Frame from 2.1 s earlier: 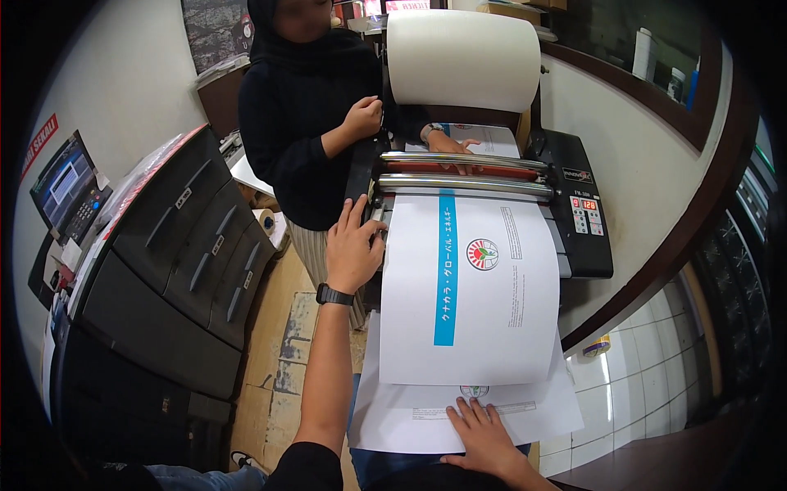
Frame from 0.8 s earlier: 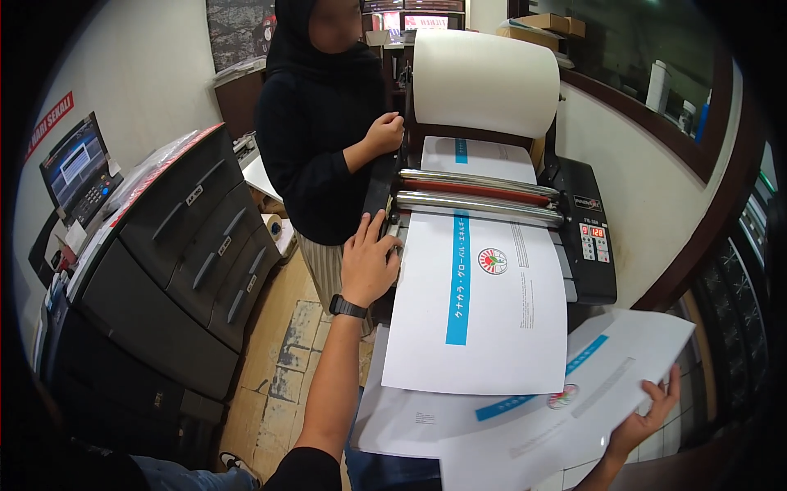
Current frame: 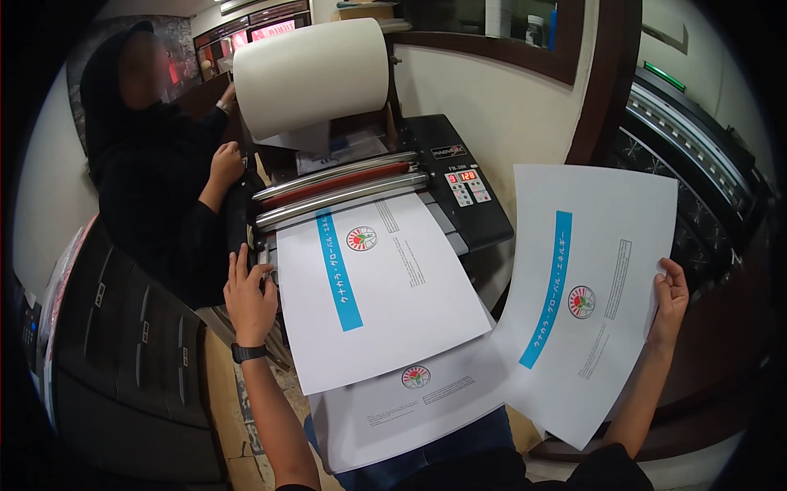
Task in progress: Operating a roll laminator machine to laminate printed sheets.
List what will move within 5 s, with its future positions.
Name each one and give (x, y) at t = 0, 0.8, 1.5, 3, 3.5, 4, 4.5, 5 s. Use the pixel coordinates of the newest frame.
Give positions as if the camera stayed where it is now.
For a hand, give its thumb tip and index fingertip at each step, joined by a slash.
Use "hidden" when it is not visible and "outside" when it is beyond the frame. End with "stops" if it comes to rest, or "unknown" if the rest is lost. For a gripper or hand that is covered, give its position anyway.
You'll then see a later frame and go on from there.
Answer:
white printed sheet with blue banner and round logo: (580, 302) (588, 335) (389, 424) (420, 339) (405, 330) (404, 324) (401, 322) (385, 324)
left hand: (264, 282)/(267, 271) (277, 279)/(279, 267) (272, 282)/(272, 271) (280, 278)/(280, 268) (287, 286)/(282, 270) stops
right hand: (658, 277)/(660, 260) (628, 335)/(627, 331) (474, 446)/(459, 451) (478, 271)/(475, 276) (463, 259)/(459, 255) (460, 253)/(457, 254) (462, 260)/(473, 256) (380, 308)/(380, 275)

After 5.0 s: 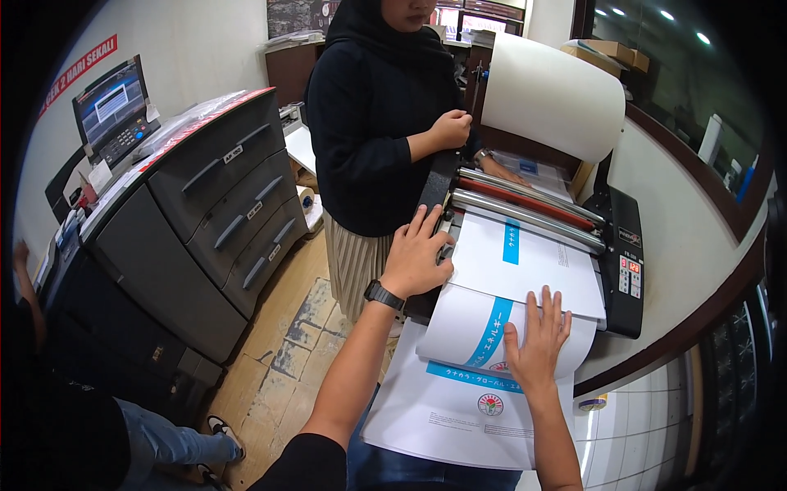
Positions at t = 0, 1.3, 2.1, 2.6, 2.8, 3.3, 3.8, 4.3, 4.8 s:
white printed sheet with blue banner and round logo: (507, 344) (514, 332) (516, 325) (516, 324) (515, 322) (514, 322) (518, 319) stops
right hand: (510, 329)/(530, 301) (495, 307)/(520, 280) (495, 303)/(518, 279) (496, 301)/(518, 278) (496, 301)/(518, 278) (497, 298)/(520, 276) stops

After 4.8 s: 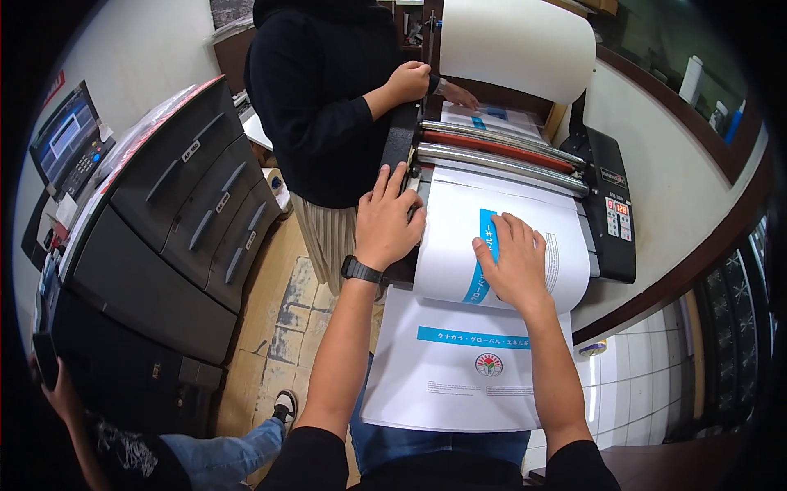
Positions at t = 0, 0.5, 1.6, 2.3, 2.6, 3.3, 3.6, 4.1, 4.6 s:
white printed sheet with blue banner and round logo: (503, 267) (502, 264) (503, 262) (522, 261) (512, 260) (537, 252) stops

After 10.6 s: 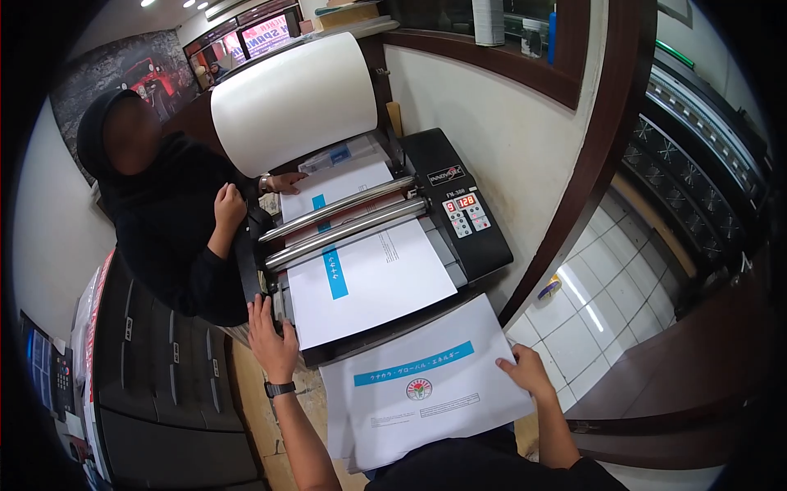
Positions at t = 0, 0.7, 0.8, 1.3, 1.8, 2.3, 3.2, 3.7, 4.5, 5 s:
white printed sheet with blue banner and round logo: (419, 388) (604, 325) (586, 318) (390, 454) (397, 391) (397, 376) (383, 363) (381, 348) (372, 346) (374, 347)
left hand: (281, 324)/(266, 298) (291, 321)/(277, 298) (290, 324)/(275, 302) (425, 453)/(436, 415) (345, 394)/(365, 393) (335, 365)/(354, 364) (298, 353)/(318, 349) (315, 361)/(324, 360) (306, 327)/(300, 320) (307, 328)/(304, 320)
right hand: (501, 362)/(512, 355) (675, 298)/(681, 291) (683, 305)/(686, 300) (572, 382)/(572, 368) (493, 310)/(489, 274) (437, 310)/(430, 294) (394, 320)/(398, 289) (374, 335)/(375, 303) (374, 325)/(380, 297) (376, 317)/(378, 294)

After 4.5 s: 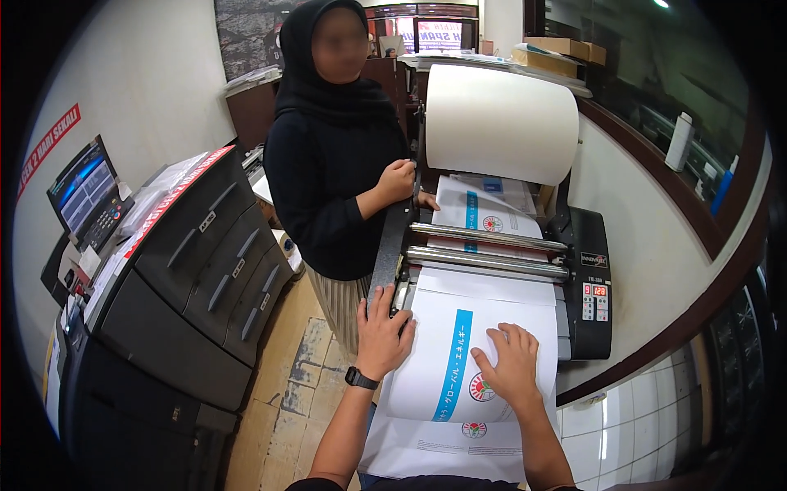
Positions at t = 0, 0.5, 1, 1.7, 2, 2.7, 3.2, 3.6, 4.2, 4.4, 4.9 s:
white printed sheet with blue banner and round logo: (475, 373) (475, 375) (474, 368) (479, 367) (480, 367) (485, 359) (488, 342) stops

